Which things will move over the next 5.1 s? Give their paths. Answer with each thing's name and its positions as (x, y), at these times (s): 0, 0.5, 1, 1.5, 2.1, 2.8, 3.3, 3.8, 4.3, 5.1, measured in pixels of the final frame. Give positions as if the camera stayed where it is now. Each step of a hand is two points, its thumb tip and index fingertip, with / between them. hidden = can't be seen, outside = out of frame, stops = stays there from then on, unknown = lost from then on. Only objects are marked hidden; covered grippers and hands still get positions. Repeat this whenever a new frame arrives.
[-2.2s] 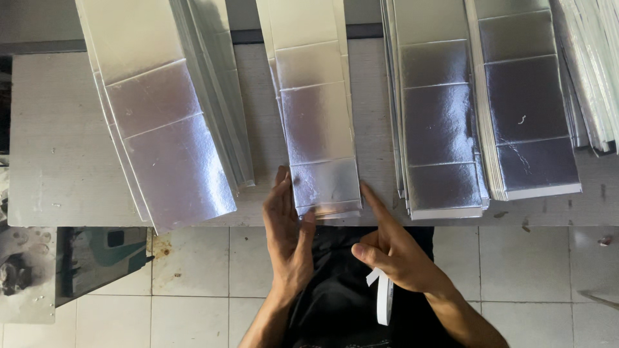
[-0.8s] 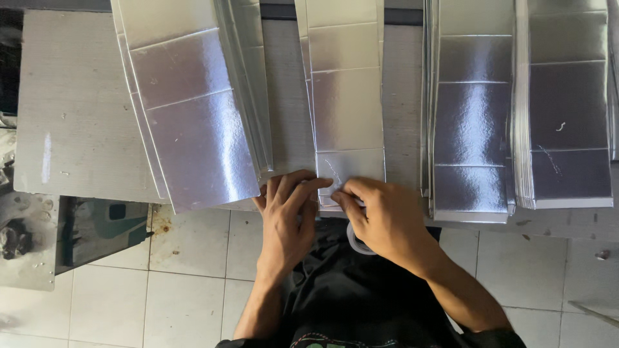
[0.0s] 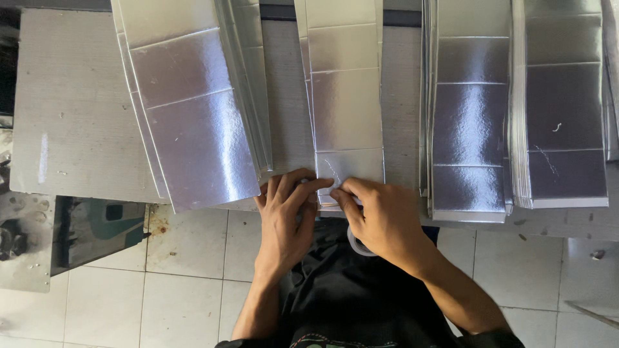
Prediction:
roll of white double-sided tape: (364, 240) (386, 234) (408, 229) hidden hidden (476, 274) (469, 307) (334, 179) (340, 171) (340, 171)
creased silver foil card: (344, 90) (344, 90) (344, 90) (344, 90) (344, 90) (358, 87) (479, 88) (484, 90) (500, 84) (500, 84)
left hand: (312, 202)/(331, 182) (326, 198)/(332, 184) (328, 201)/(336, 190) (333, 196)/(337, 187) (361, 194)/(374, 165) (381, 206)/(392, 172) (488, 216)/(503, 195) (479, 231)/(476, 178) (466, 252)/(466, 193) (447, 234)/(433, 183)
right hand: (335, 192)/(345, 203) (330, 194)/(345, 199) (389, 202)/(401, 202) (380, 200)/(405, 203) (394, 194)/(400, 203) (461, 284)/(470, 242) (530, 293)/(514, 244) (360, 186)/(338, 152) (476, 256)/(523, 209) (483, 268)/(505, 221)

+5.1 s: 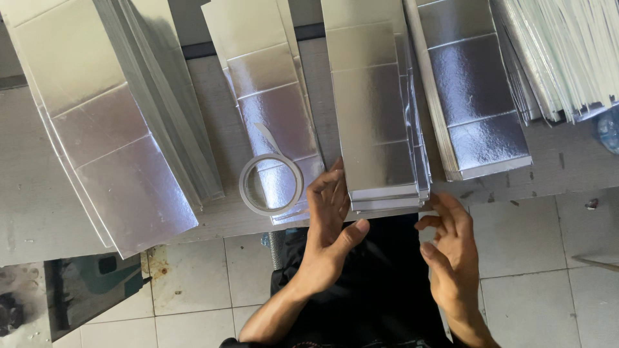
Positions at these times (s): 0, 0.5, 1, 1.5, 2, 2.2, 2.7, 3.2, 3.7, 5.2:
creased silver foil card: (367, 83) (364, 80) (369, 94) (376, 131) hidden hidden hidden hidden hidden hidden
thick stack of taped silver cards: (375, 91) (371, 90) (374, 103) (380, 135) (367, 127) (376, 127) (373, 127) (380, 143) (376, 143) (493, 50)
left hand: (365, 225)/(345, 181) (367, 223)/(341, 185) (374, 243)/(348, 204) (358, 281)/(349, 237) (395, 250)/(394, 201) (397, 246)/(394, 193) (375, 226)/(394, 201) (378, 207)/(426, 176) (391, 198)/(426, 175) (385, 229)/(410, 207)
right hand: (424, 248)/(441, 199) (395, 240)/(446, 185) (414, 255)/(435, 197) (400, 255)/(400, 228) (400, 236)/(420, 204) (401, 254)/(435, 206) (393, 223)/(438, 212) (420, 255)/(475, 245) (419, 246)/(486, 263) (544, 147)/(521, 154)

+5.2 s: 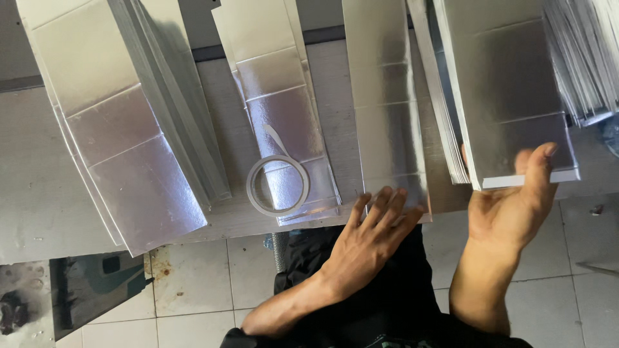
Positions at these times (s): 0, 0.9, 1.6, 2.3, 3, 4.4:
thick stack of taped silver cards: (503, 53) (512, 57) (507, 48) (503, 40) (483, 48) (480, 55)
thin bunch of silver foil cards: (385, 104) (403, 114) (477, 61) hidden hidden hidden
left hand: (392, 230)/(417, 208) (443, 269)/(447, 259) (496, 207)/(490, 146) (512, 181)/(521, 131) (516, 56)/(434, 33) (463, 182)/(469, 125)
right hand: (554, 149)/(529, 157) (456, 226)/(463, 185) (544, 164)/(589, 130) (516, 184)/(542, 162) (583, 3)/outside (527, 171)/(512, 124)

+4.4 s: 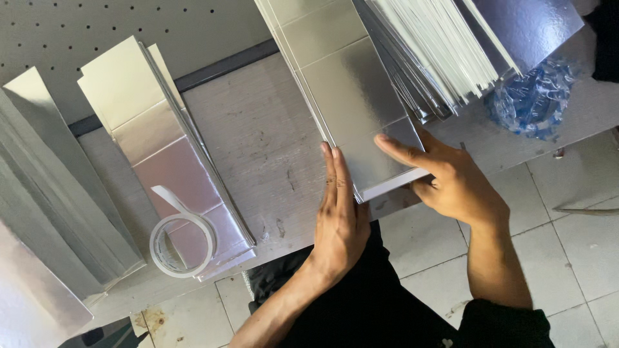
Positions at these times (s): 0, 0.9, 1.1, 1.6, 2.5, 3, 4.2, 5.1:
roll of white double-sided tape: (183, 246) (183, 246) (183, 246) (183, 246) (183, 246) (183, 246) (226, 252) (263, 257)
small stack of silver foil cards: (164, 159) (164, 159) (164, 159) (164, 159) (184, 152) (182, 156) (151, 173) (177, 163)
creased silver foil card: (161, 154) (161, 154) (161, 154) (161, 154) (182, 147) (182, 152) (154, 168) (184, 157)
left hand: (358, 201)/(337, 151) (354, 217)/(315, 175) (250, 261)/(215, 233) (176, 285)/(126, 265) (219, 274)/(187, 254) (211, 275)/(194, 272) (182, 289)/(142, 259) (210, 293)/(175, 246)
right hand: (415, 176)/(373, 142) (395, 201)/(395, 129) (428, 217)/(432, 173) (229, 277)/(227, 211) (252, 262)/(248, 211) (249, 252)/(256, 235) (215, 225)/(225, 218) (257, 230)/(267, 219)

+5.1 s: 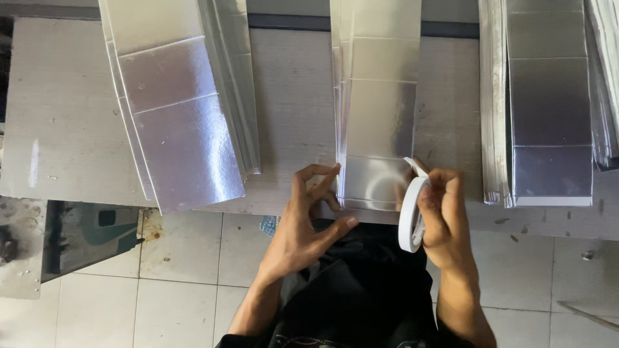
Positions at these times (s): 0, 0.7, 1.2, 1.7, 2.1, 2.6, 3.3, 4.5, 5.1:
roll of white double-sided tape: (413, 214) (410, 199) (395, 217) (405, 230) (397, 228) (413, 229) (388, 225) (393, 228) (433, 223)
small stack of silver foil cards: (377, 93) (382, 90) (377, 93) (382, 85) (378, 73) stops
creased silver foil card: (382, 90) (384, 86) (380, 89) (383, 81) (379, 69) stops
left hand: (357, 223)/(331, 167) (362, 222)/(342, 165) (379, 232)/(361, 188) (349, 201)/(347, 169) (346, 190)/(341, 174) (364, 209)/(348, 182) (318, 181)/(340, 173) (345, 182)/(343, 172) (345, 183)/(343, 173)
right hand: (421, 187)/(422, 183) (429, 177)/(429, 164) (409, 214)/(399, 191) (400, 209)/(417, 158) (410, 200)/(420, 152) (431, 215)/(433, 176) (364, 185)/(373, 203) (362, 179)/(370, 193) (405, 190)/(409, 194)

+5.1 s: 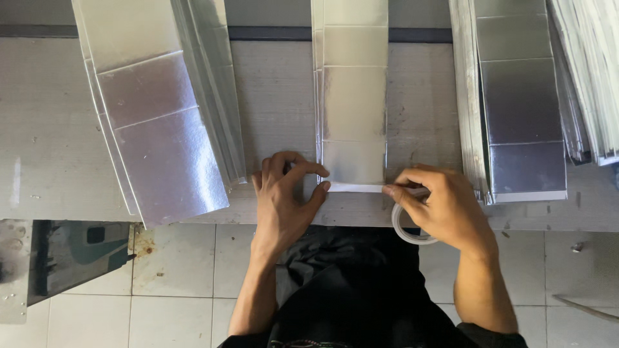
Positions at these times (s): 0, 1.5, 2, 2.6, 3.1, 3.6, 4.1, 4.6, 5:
roll of white double-sided tape: (417, 221) (416, 229) (432, 251) (430, 266) (404, 263) (412, 256) (364, 226) (360, 227) (362, 234)
creased silver foil card: (355, 76) (355, 76) (357, 70) (394, 46) (536, 59) (533, 68) stops
left hand: (329, 187)/(326, 177) (378, 183)/(391, 145) (392, 186)/(387, 144) (433, 173)/(442, 139) (554, 194)/(550, 184) (447, 178)/(462, 164) (311, 181)/(329, 174) (315, 189)/(330, 176) (324, 191)/(330, 175)
right hand: (388, 191)/(392, 195) (392, 182)/(400, 202) (440, 265)/(441, 250) (403, 235)/(394, 228) (452, 254)/(456, 240) (408, 232)/(405, 220) (339, 189)/(343, 198) (329, 185)/(339, 189) (329, 187)/(340, 188)

